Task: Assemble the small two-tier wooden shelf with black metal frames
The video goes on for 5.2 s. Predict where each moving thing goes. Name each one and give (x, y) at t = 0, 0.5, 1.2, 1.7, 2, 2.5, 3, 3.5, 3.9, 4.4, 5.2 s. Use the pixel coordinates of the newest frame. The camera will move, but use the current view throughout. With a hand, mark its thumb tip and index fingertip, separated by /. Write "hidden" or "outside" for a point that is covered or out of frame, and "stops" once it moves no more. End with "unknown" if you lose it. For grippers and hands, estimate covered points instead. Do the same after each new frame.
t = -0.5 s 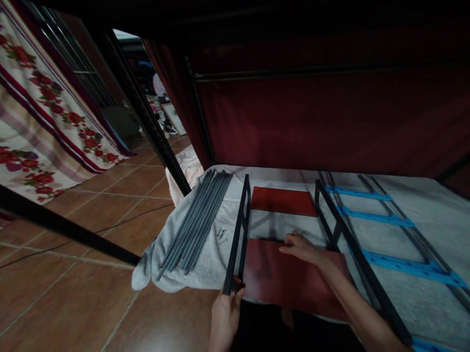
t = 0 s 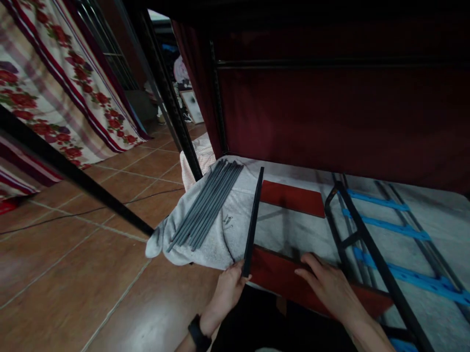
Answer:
large red-brown wooden board: (308, 283) (317, 280) (325, 302) (316, 304) (304, 297) (301, 296) (283, 300) (287, 302) (292, 303) (298, 303) (304, 305)
left hand: (249, 275)/(253, 269) (251, 264)/(244, 258) (256, 281)/(254, 268) (254, 280)/(257, 259) (225, 244)/(230, 238) (232, 228)/(233, 229) (230, 252)/(233, 251) (238, 260)/(239, 259) stops
right hand: (302, 267)/(302, 268) (302, 274)/(296, 266) (305, 292)/(286, 279) (289, 294)/(275, 274) (291, 291)/(269, 271) (295, 293)/(271, 273) (290, 291)/(273, 273) (284, 290)/(269, 271) (265, 277)/(249, 265) (263, 279)/(243, 266) (256, 275)/(246, 272)

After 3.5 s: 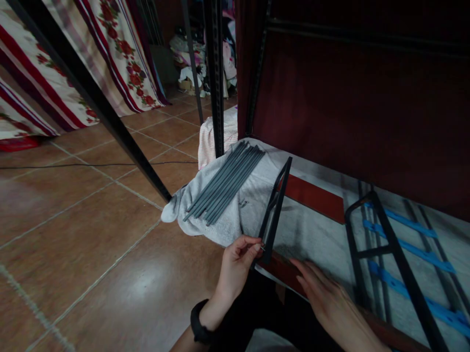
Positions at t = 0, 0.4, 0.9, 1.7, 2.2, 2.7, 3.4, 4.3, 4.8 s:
large red-brown wooden board: (330, 303) (337, 306) (342, 309) (343, 309) (339, 306) (333, 307) (323, 309) (336, 307) (342, 305)
right hand: (302, 284)/(288, 263) (285, 268)/(268, 252) (285, 269)/(264, 252) (278, 264)/(266, 258) (278, 264)/(262, 253) (278, 264)/(262, 255) (278, 264)/(265, 257) (276, 262)/(264, 255) (276, 262)/(265, 260)

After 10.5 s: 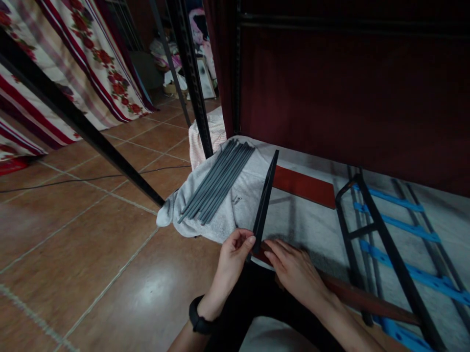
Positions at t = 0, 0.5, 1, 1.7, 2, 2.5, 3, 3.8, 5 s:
left hand: (256, 237)/(253, 238) (255, 238)/(254, 242) (253, 242)/(253, 244) (246, 253)/(246, 249) (248, 253)/(251, 251) (248, 252)/(246, 255) (248, 251)/(246, 256) (245, 250)/(246, 254) (249, 251)/(248, 258)
right hand: (269, 252)/(259, 248) (269, 252)/(259, 248) (268, 253)/(257, 247) (265, 257)/(257, 235) (267, 251)/(252, 234) (264, 254)/(248, 241) stops

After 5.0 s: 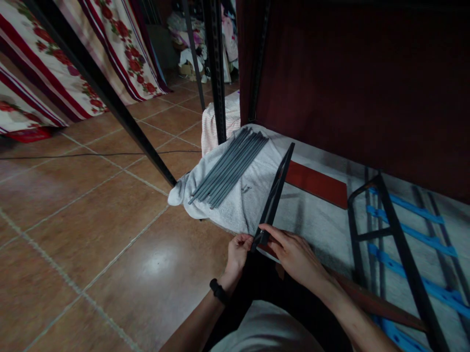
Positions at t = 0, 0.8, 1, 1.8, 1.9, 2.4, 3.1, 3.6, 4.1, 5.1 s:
left hand: (256, 238)/(253, 244) (256, 239)/(255, 241) (254, 237)/(253, 244) (255, 239)/(254, 245) (255, 240)/(254, 244) (255, 239)/(255, 242) (255, 239)/(254, 244) (255, 239)/(255, 241) (265, 229)/(263, 234) (263, 231)/(263, 236)
right hand: (272, 241)/(257, 226) (271, 241)/(258, 226) (271, 242)/(257, 226) (272, 242)/(257, 225) (272, 242)/(257, 225) (272, 243)/(257, 225) (271, 242)/(257, 225) (272, 243)/(259, 222) (273, 242)/(261, 218) (278, 245)/(273, 246)

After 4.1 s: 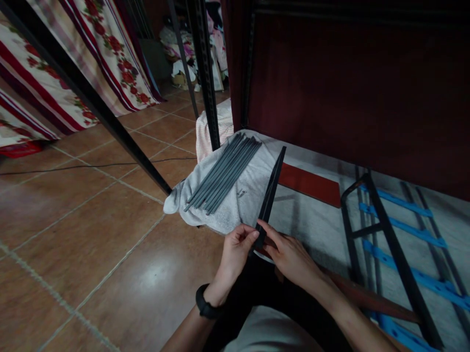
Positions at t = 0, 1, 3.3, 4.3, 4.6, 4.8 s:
large red-brown wooden board: (330, 280) (331, 282) (325, 273) (360, 274) (366, 282) (342, 275)
small silver screw: hidden hidden (243, 194) (355, 282) outside outside
left hand: (260, 233)/(258, 237) (258, 235)/(258, 239) (239, 196)/(239, 197) unknown
right hand: (268, 245)/(256, 222) (273, 248)/(268, 249) (419, 318)/(404, 294) (414, 320)/(383, 288) outside/(444, 349) outside

